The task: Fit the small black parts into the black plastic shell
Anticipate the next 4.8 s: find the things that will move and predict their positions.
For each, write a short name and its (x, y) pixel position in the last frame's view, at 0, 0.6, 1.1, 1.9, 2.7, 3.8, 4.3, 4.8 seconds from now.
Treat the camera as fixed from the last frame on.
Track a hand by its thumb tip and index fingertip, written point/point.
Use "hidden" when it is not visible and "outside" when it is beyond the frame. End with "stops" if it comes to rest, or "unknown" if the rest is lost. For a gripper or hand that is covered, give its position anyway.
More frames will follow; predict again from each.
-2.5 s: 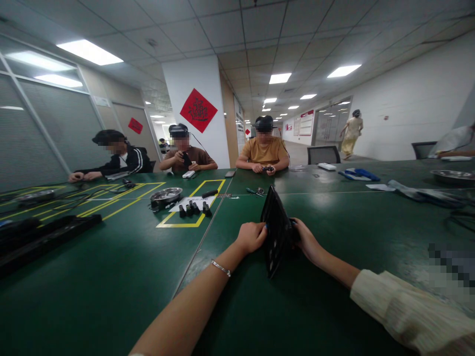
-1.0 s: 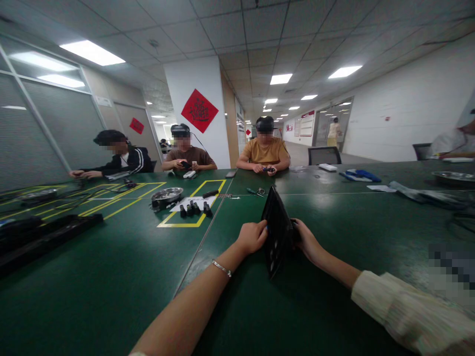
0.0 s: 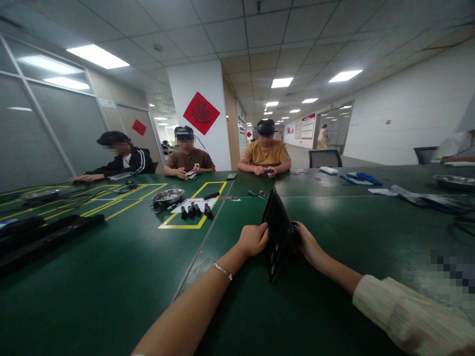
black plastic shell with stand neck: (278, 234) (277, 233) (278, 233) (278, 233) (277, 234) (279, 237) (271, 242) (274, 243)
right hand: (294, 227)/(288, 224) (294, 227)/(288, 224) (294, 227)/(288, 224) (294, 227)/(288, 224) (297, 224)/(289, 224) (293, 227)/(298, 212) (285, 225)/(289, 210) (283, 224)/(285, 210)

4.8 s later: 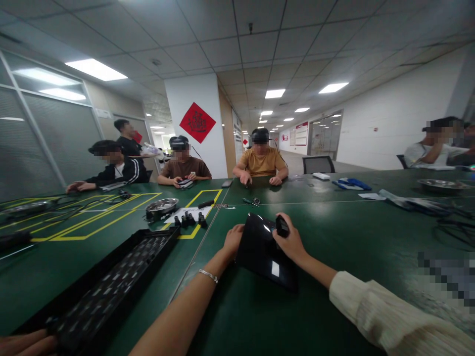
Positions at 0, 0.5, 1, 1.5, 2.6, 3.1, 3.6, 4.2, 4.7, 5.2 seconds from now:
black plastic shell with stand neck: (266, 251) (264, 256) stops
right hand: (275, 231)/(277, 217) (266, 237)/(265, 220) (261, 243)/(257, 222) (259, 244)/(262, 221) (229, 288)/(229, 270) (231, 287)/(231, 264) (234, 263)/(225, 262) outside/(198, 317) (252, 267)/(208, 304) outside

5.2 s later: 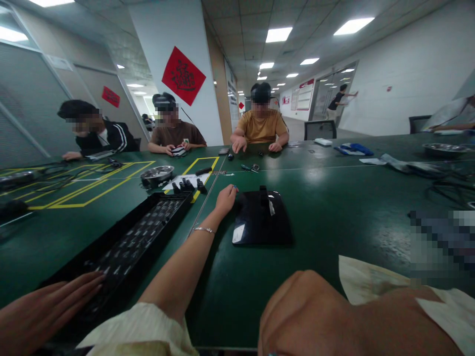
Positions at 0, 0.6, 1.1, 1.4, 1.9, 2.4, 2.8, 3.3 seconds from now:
black plastic shell with stand neck: (262, 218) (262, 218) (262, 218) (260, 219) (260, 217) (272, 209) (279, 201) (281, 203)
right hand: outside (242, 299)/(256, 297) (233, 253)/(237, 238) (229, 253)/(236, 230) (224, 238)/(238, 219) (242, 219)/(249, 210) (259, 203)/(278, 203) (249, 211)/(265, 208)

